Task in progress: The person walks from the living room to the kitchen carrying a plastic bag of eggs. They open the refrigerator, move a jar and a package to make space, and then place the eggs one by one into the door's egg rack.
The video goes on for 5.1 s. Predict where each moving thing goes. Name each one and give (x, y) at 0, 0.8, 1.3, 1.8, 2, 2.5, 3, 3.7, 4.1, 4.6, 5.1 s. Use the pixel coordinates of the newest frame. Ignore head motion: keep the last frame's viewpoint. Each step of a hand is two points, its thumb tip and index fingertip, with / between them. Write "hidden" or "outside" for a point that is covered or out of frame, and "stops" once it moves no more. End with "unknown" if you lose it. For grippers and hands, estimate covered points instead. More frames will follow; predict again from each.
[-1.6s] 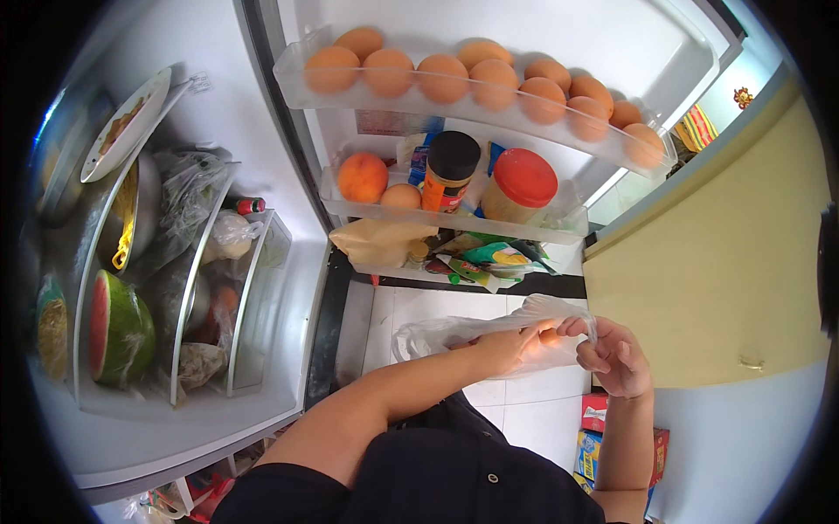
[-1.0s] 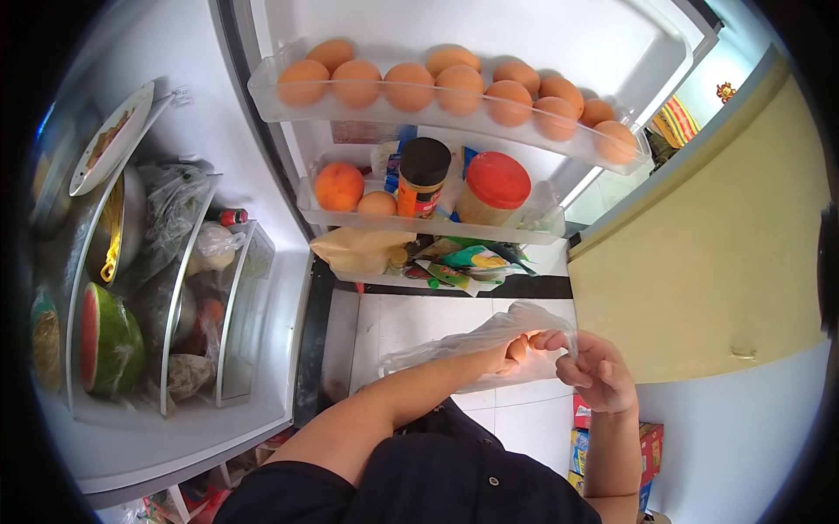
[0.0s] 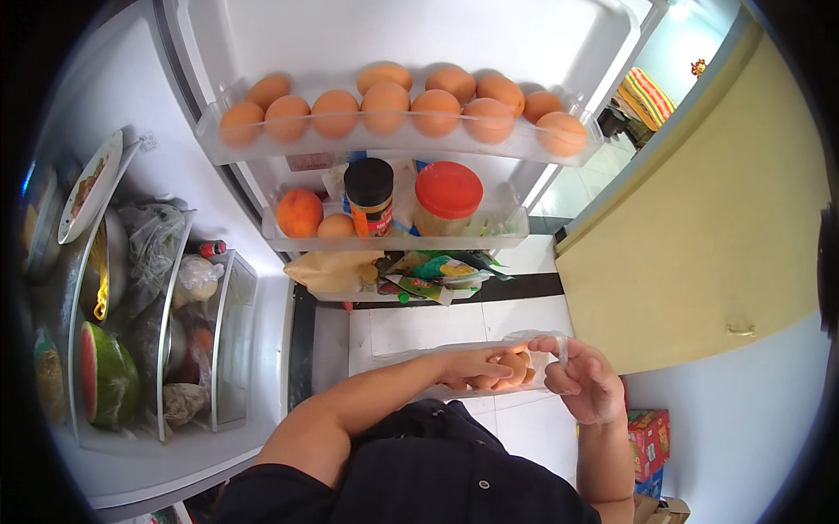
translucent plastic bag of eggs: (485, 369) (455, 369) (447, 370) (438, 362) (433, 354) (433, 356) (402, 370) (420, 371) (432, 386) (422, 383) (420, 376)
brown egg: (511, 371) (338, 37) (340, 66) (349, 77) stops
brown egg: (482, 380) (268, 85) (292, 78) (304, 67) (313, 71) stops
left hand: (512, 374)/(520, 366) (352, 61)/(342, 43) (360, 78)/(326, 70) (315, 89)/(320, 51) (306, 98)/(318, 52) (415, 346)/(424, 346) (476, 370)/(485, 353) (498, 376)/(497, 373) (484, 393)/(486, 384) (465, 382)/(460, 380) (451, 359)/(466, 373)
right hand: (597, 361)/(538, 344) (625, 336)/(538, 314) (609, 325)/(527, 304) (604, 311)/(520, 296) (606, 303)/(522, 289) (591, 318)/(506, 306) (554, 361)/(475, 347) (580, 368)/(501, 352) (576, 379)/(501, 365) (560, 391)/(487, 377) (548, 388)/(479, 374)

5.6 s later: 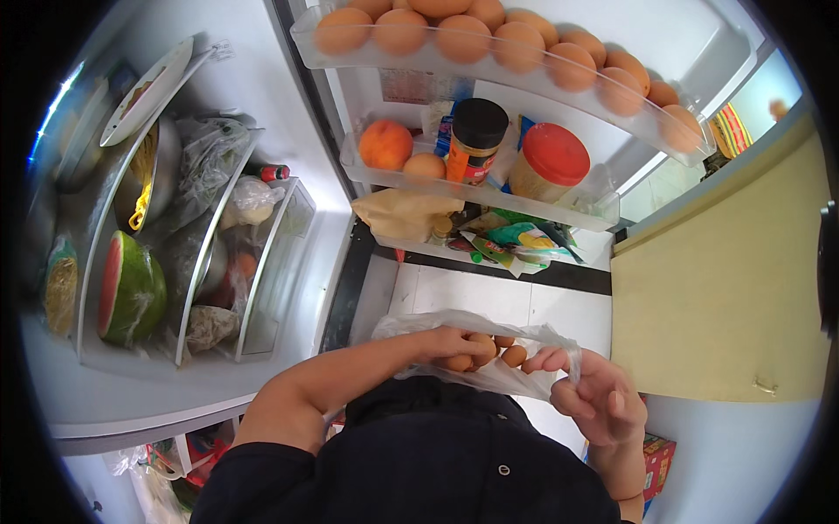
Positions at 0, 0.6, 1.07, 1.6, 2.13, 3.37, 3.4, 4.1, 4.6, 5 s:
translucent plastic bag of eggs: (485, 351) (475, 354) (537, 362) (544, 367) (549, 379) (497, 347) (497, 347) (513, 363) (515, 362) (507, 357)
brown egg: (480, 348) (514, 356) (529, 343) (587, 7) (607, 42) stops
brown egg: (456, 360) (486, 368) (481, 355) hidden hidden outside stops
left hand: (492, 350)/(494, 351) (524, 366)/(517, 369) (528, 358)/(539, 344) (620, 39)/(576, 21) (570, 46)/(561, 1) (508, 369)/(521, 350) (507, 370)/(523, 350) (519, 374)/(527, 369) (510, 380)/(511, 366) (493, 380)/(491, 369)
right hand: (619, 394)/(545, 362) (603, 385)/(539, 350) (681, 364)/(609, 325) (683, 371)/(611, 331) (684, 377)/(614, 340) (654, 406)/(577, 360) (654, 408)/(576, 362) (648, 407)/(576, 374) (648, 405)/(577, 373) (644, 403)/(572, 363)

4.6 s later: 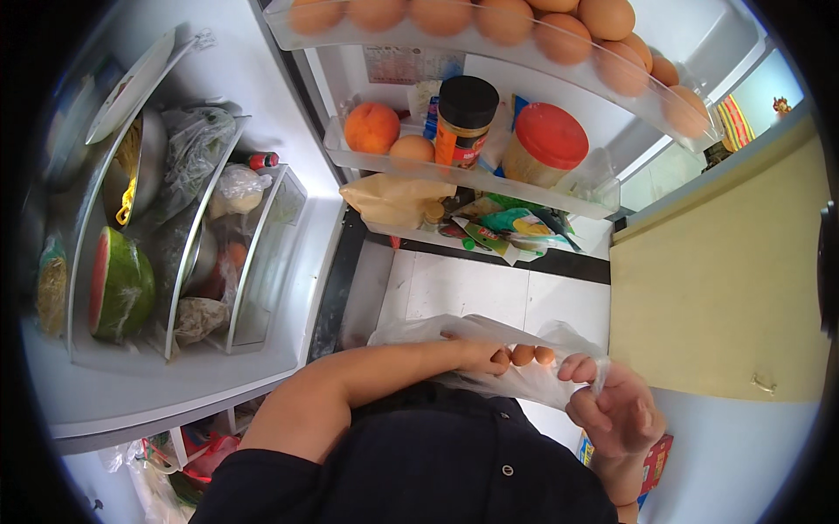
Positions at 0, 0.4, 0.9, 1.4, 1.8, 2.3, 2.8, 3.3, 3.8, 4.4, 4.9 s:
translucent plastic bag of eggs: (505, 359) (497, 354) (482, 345) (481, 351) (517, 355) (512, 368) (557, 371) (565, 375) (579, 385) (541, 373) (498, 378)
brown egg: hidden hidden hidden hidden hidden (504, 379) (530, 341) (708, 70) (665, 76) stops
brown egg: hidden hidden hidden hidden hidden (466, 366) (464, 341) hidden hidden hidden hidden
left hand: (505, 372)/(507, 356) (487, 371)/(486, 360) (472, 333)/(471, 336) (478, 359)/(495, 361) (491, 363)/(507, 357) (505, 380)/(509, 379) (508, 362)/(543, 331) (713, 105)/(686, 54) (655, 80)/(648, 50) outside outside
right hand: (647, 411)/(572, 372) (643, 409)/(567, 361) (621, 408)/(541, 359) (598, 393)/(529, 350) (651, 391)/(588, 348) (640, 394)/(575, 353) (682, 386)/(614, 342) (685, 399)/(627, 356) (689, 396)/(629, 358) (683, 381)/(617, 340) (678, 387)/(598, 337)

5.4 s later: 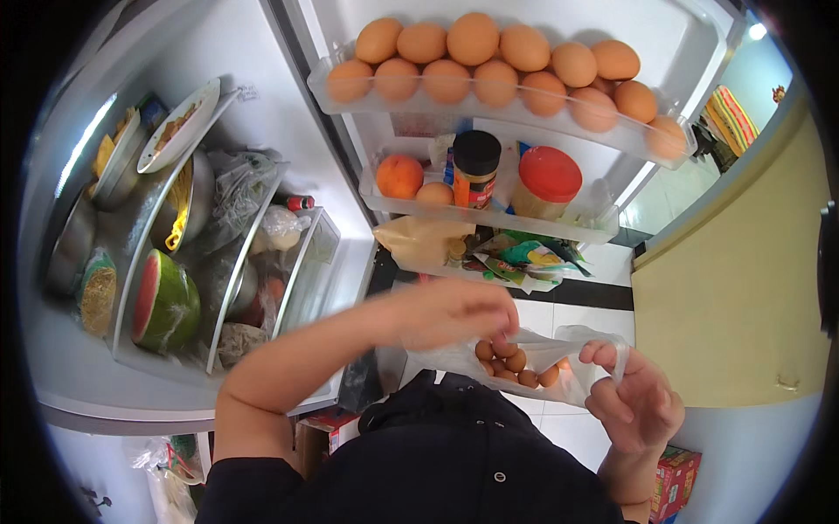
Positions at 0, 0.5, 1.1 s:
translucent plastic bag of eggs: (514, 363) (524, 375) (532, 377)
left hand: (499, 313)/(506, 322) (519, 376)/(518, 378) (509, 394)/(518, 384)
right hand: (666, 393)/(594, 352) (655, 412)/(587, 369) (660, 409)/(599, 368)

